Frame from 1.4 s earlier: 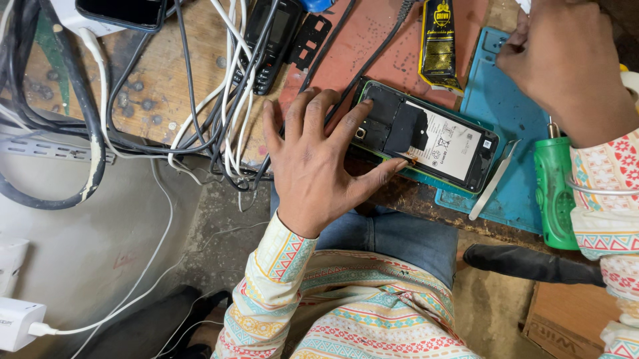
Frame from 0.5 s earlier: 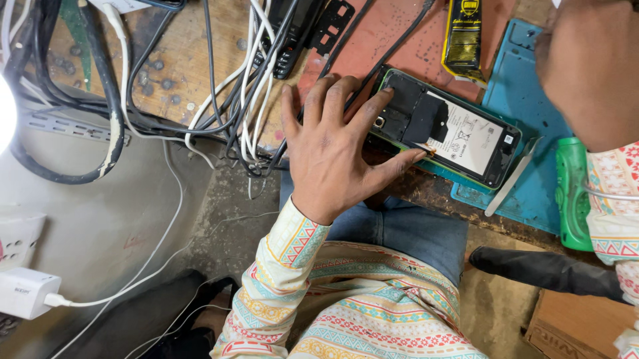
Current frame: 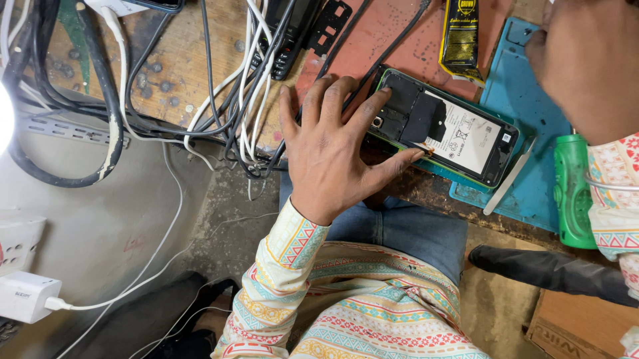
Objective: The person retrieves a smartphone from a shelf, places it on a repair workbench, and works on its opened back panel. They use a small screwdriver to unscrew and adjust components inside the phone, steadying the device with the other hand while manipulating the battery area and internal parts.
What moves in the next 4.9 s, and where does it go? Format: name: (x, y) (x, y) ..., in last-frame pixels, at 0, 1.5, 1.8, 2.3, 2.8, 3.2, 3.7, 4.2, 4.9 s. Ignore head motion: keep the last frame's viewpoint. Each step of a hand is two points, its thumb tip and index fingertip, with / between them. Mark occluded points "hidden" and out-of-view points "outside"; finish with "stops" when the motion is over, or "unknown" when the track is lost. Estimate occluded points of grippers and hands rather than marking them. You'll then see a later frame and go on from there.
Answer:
small white screwdriver with black cap: hidden (630, 34) (558, 134) (442, 138) (446, 131) (502, 135) (479, 135) (486, 136) (480, 121)
left hand: (417, 152)/(383, 89) (419, 154)/(383, 88) (420, 160)/(384, 89) (416, 167)/(384, 88) (413, 169)/(384, 87) (414, 162)/(390, 96) (392, 167)/(385, 155) (393, 163)/(377, 151) (404, 150)/(373, 80)
right hand: (556, 45)/(563, 42) (580, 59)/(600, 59) (482, 134)/(535, 139) (408, 142)/(434, 134) (416, 142)/(432, 135) (460, 144)/(513, 106) (438, 157)/(561, 117) (437, 160)/(576, 129) (444, 145)/(558, 127)

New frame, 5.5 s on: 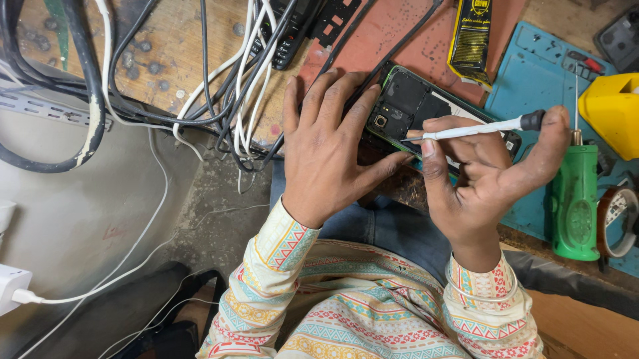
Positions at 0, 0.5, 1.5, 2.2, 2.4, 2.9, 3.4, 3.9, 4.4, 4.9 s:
small white screwdriver with black cap: (473, 130) (452, 125) (447, 127) (436, 125) (434, 128) (423, 133) (413, 138) (412, 139) (488, 116) (588, 85)
left hand: (404, 157)/(373, 83) (409, 159)/(377, 79) (410, 158)/(377, 80) (405, 159)/(374, 81) (405, 159)/(374, 82) (400, 160)/(374, 86) (398, 160)/(373, 87) (394, 160)/(372, 87) (391, 163)/(370, 89) (404, 162)/(372, 90)
right hand: (434, 146)/(544, 128) (418, 134)/(493, 96) (419, 144)/(488, 102) (413, 140)/(482, 94) (413, 142)/(487, 90) (399, 157)/(461, 102) (394, 159)/(444, 112) (387, 161)/(451, 114) (382, 163)/(440, 117) (557, 113)/outside

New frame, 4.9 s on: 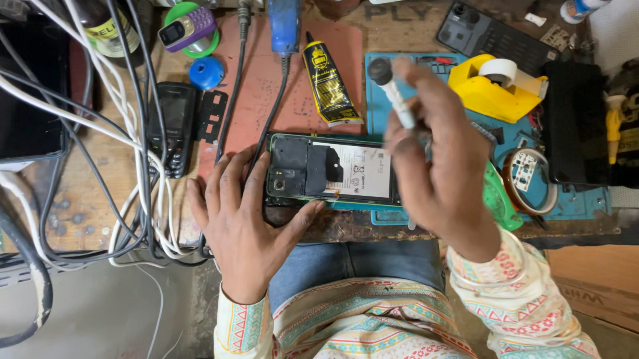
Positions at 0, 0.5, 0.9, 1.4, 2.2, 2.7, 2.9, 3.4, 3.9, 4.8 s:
small white screwdriver with black cap: (397, 102) (421, 23) (397, 20) (381, 24) (335, 156) (343, 135) (346, 130) (365, 123) (352, 139) (361, 133)
right hand: (394, 127)/(438, 79) (400, 59)/(419, 29) (395, 54)/(411, 18) (399, 55)/(406, 25) (309, 167)/(319, 147) (312, 163)/(333, 136) (313, 163)/(332, 129) (353, 146)/(356, 132) (345, 162)/(343, 144) (349, 151)/(352, 145)

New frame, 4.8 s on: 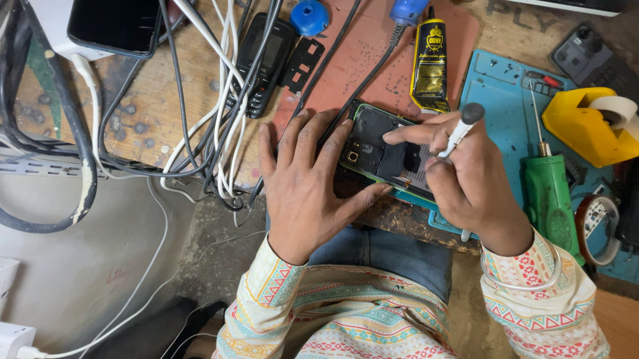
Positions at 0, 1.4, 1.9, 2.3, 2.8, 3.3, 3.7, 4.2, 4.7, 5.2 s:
small white screwdriver with black cap: (456, 137) (452, 124) (443, 123) (437, 124) (423, 131) (428, 126) (422, 124) (417, 129) (416, 128) (424, 126)
right hand: (433, 151)/(442, 146) (429, 140)/(508, 101) (424, 138)/(492, 94) (421, 139)/(483, 96) (408, 147)/(458, 101) (405, 142)/(469, 94) (407, 142)/(466, 90) (402, 150)/(454, 99) (402, 147)/(455, 100) (403, 144)/(457, 96)

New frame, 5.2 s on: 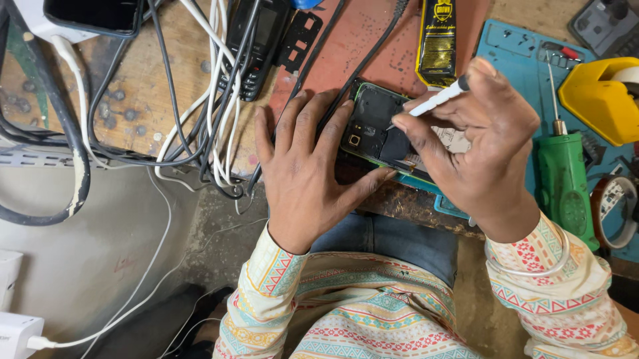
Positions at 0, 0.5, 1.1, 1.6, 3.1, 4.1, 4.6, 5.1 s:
small white screwdriver with black cap: (431, 103) (429, 105) (418, 110) (494, 83) (536, 8) (390, 79) (419, 62) (577, 123)
right hand: (408, 123)/(469, 66) (409, 129)/(473, 68) (404, 126)/(457, 68) (465, 124)/(565, 61) (526, 29)/(556, 14) (375, 90)/(384, 65) (388, 81)/(412, 48) (517, 124)/(552, 99)

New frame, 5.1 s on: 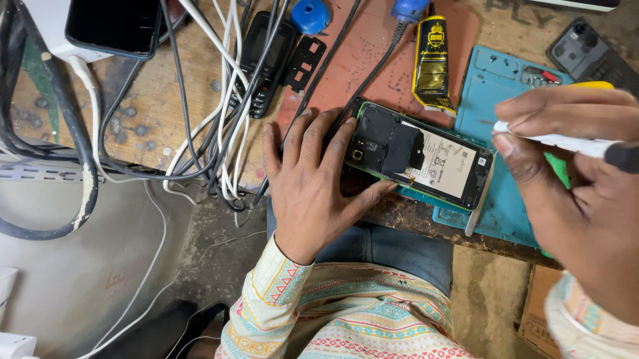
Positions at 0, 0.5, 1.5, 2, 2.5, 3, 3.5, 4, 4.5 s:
small white screwdriver with black cap: (559, 142) (441, 74) (418, 82) (386, 73) (383, 80) (382, 82) (387, 82) (391, 82) (592, 40)
right hand: (507, 142)/(537, 121) (420, 87)/(511, 46) (401, 91)/(464, 49) (375, 90)/(413, 31) (366, 99)/(403, 39) (366, 103)/(405, 33) (359, 104)/(388, 46) (366, 99)/(418, 36) (554, 53)/(580, 34)

